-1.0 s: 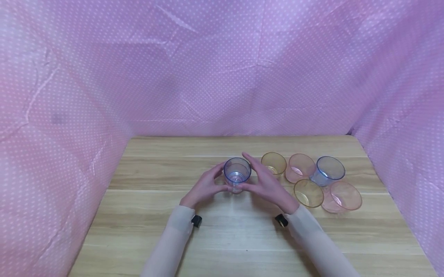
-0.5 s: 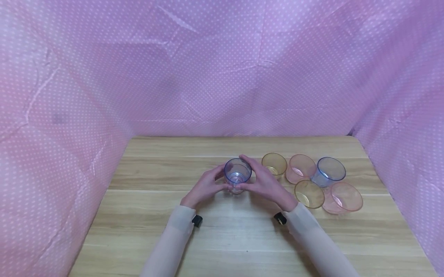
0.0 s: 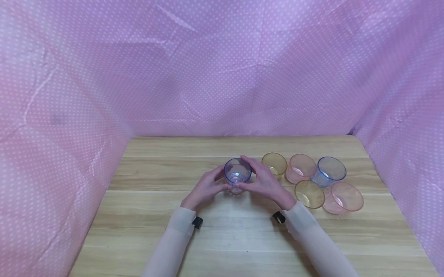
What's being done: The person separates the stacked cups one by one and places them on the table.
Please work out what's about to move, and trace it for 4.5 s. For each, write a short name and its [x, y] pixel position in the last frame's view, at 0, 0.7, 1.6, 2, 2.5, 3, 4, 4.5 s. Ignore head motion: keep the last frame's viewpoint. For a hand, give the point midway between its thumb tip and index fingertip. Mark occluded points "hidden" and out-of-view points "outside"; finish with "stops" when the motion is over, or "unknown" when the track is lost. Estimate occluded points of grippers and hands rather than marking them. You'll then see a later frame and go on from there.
clear blue plastic cup: [238, 173] [238, 172] [241, 169] [251, 168] [269, 178] [271, 189] [272, 195] [276, 197]
right hand: [237, 172] [237, 172] [242, 169] [252, 169] [269, 180] [272, 189] [273, 195] [277, 196]

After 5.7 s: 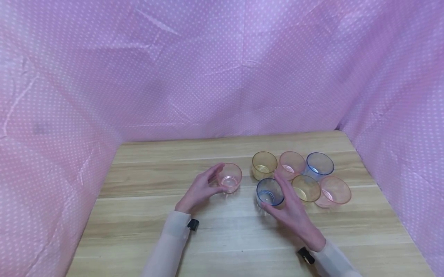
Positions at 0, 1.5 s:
clear pink plastic cup: [229, 178] [236, 164]
left hand: [224, 178] [233, 162]
right hand: [268, 191] [274, 176]

